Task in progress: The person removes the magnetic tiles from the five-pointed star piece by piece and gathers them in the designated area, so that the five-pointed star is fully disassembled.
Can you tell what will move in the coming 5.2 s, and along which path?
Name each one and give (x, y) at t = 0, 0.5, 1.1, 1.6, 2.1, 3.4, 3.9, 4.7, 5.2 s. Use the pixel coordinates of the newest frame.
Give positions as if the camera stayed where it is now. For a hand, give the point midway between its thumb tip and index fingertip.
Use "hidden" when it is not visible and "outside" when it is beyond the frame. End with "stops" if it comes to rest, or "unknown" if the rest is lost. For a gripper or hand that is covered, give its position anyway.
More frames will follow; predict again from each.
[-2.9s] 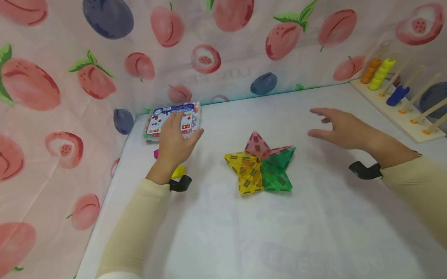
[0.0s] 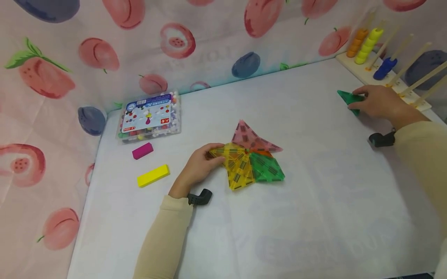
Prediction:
dark green triangular tile: (351, 100) (341, 102) stops
pink triangular tile: (265, 146) (265, 146) (263, 142) (265, 137) (259, 139) (327, 101) (329, 102) (334, 103) (336, 106)
right hand: (348, 99) (276, 141) (272, 138) (271, 136) (266, 137) (332, 102) (336, 105) (335, 101) (321, 106)

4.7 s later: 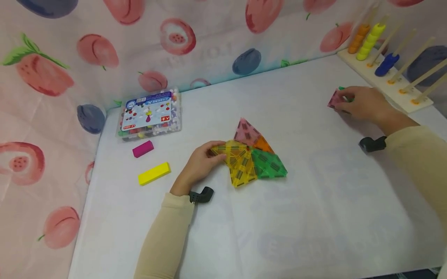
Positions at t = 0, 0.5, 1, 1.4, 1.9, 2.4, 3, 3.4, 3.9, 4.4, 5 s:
pink triangular tile: (250, 133) (250, 133) (250, 133) (250, 132) (252, 129) (254, 128) (256, 130) (258, 132) (260, 131) (262, 131) (264, 129)
pink triangular tile: (240, 133) (240, 133) (240, 133) (240, 132) (244, 131) (246, 131) (247, 131) (246, 131) (249, 133) (250, 132) (253, 130)
right hand: (337, 98) (323, 103) (252, 127) (248, 128) (254, 123) (255, 123) (254, 121) (252, 124) (256, 131) (259, 131) (261, 129)

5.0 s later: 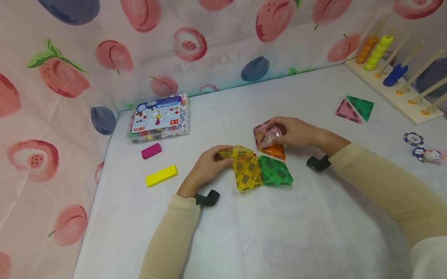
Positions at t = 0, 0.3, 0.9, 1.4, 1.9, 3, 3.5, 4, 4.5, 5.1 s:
pink triangular tile: (272, 135) (273, 135) (278, 131) (279, 132) (283, 131) (361, 134) (367, 132) (370, 133) stops
pink triangular tile: (261, 135) (260, 136) (268, 134) (268, 135) (269, 134) (270, 133) (270, 133) (270, 133) (268, 132) (258, 133)
orange triangular tile: (275, 152) (278, 149) hidden hidden hidden (288, 137) (288, 137) (288, 137) (281, 143) (272, 149)
lime green triangular tile: hidden hidden hidden hidden hidden (279, 132) (279, 132) (279, 132) (274, 133) (267, 134)
right hand: (269, 135) (269, 135) (273, 131) (273, 133) (275, 133) (361, 127) (366, 133) (326, 122) (271, 132) (259, 134)

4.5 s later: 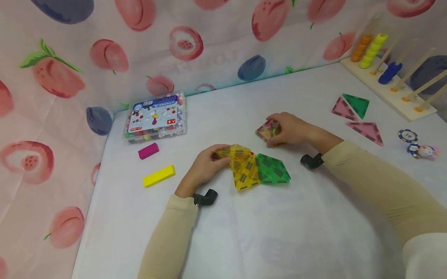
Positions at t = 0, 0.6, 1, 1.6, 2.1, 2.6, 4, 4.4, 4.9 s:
pink triangular tile: (265, 131) (255, 131) (250, 128) (254, 122) (267, 126) (277, 134) (280, 134) (286, 132) (321, 134)
orange triangular tile: (278, 141) (270, 148) (270, 146) (266, 145) (266, 145) (266, 145) (268, 144) (270, 141) (270, 141)
lime green triangular tile: (271, 132) (265, 133) (257, 142) (254, 138) (254, 138) (254, 138) (262, 132) (264, 129) (264, 129)
right hand: (268, 131) (257, 133) (259, 130) (264, 124) (277, 124) (295, 128) (273, 139) (279, 135) (316, 134)

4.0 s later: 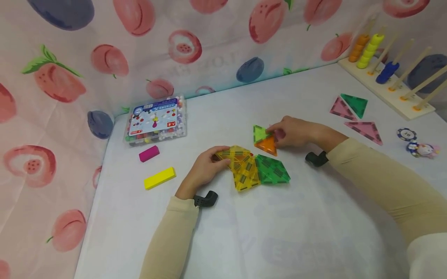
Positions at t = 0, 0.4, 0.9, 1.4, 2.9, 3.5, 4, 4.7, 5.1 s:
pink triangular tile: (279, 134) (284, 133) (319, 134) (346, 144) (350, 141) stops
dark green triangular tile: (275, 166) (275, 166) (275, 166) (275, 166) (275, 166) (275, 166) (274, 166) (277, 166) (296, 170)
orange triangular tile: (267, 145) (269, 141) (269, 141) (269, 141) (263, 148) (260, 152) stops
lime green triangular tile: (261, 133) (263, 130) (263, 130) (263, 130) (253, 139) (249, 144) stops
right hand: (272, 140) (278, 135) (314, 134) (342, 146) (264, 143) (263, 145) (272, 162) (275, 162) (292, 161)

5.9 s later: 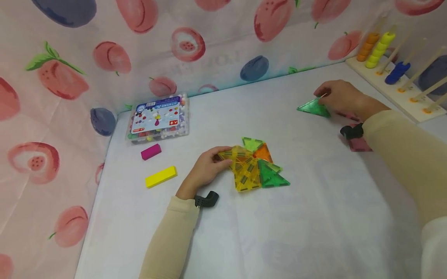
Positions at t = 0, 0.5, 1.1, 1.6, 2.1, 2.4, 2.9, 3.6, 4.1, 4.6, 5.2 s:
dark green triangular tile: (270, 177) (270, 177) (268, 176) (267, 176) (291, 175) (309, 134) (307, 124) (307, 120) (311, 121) stops
left hand: (233, 155) (233, 155) (233, 155) (233, 155) (233, 155) (233, 155) (234, 155) (234, 155) (233, 156) (230, 157) (231, 187)
right hand: (316, 98) (308, 107) (276, 177) (269, 176) (292, 171) (312, 132) (312, 119) (312, 119) (283, 149) (268, 187) (263, 170)

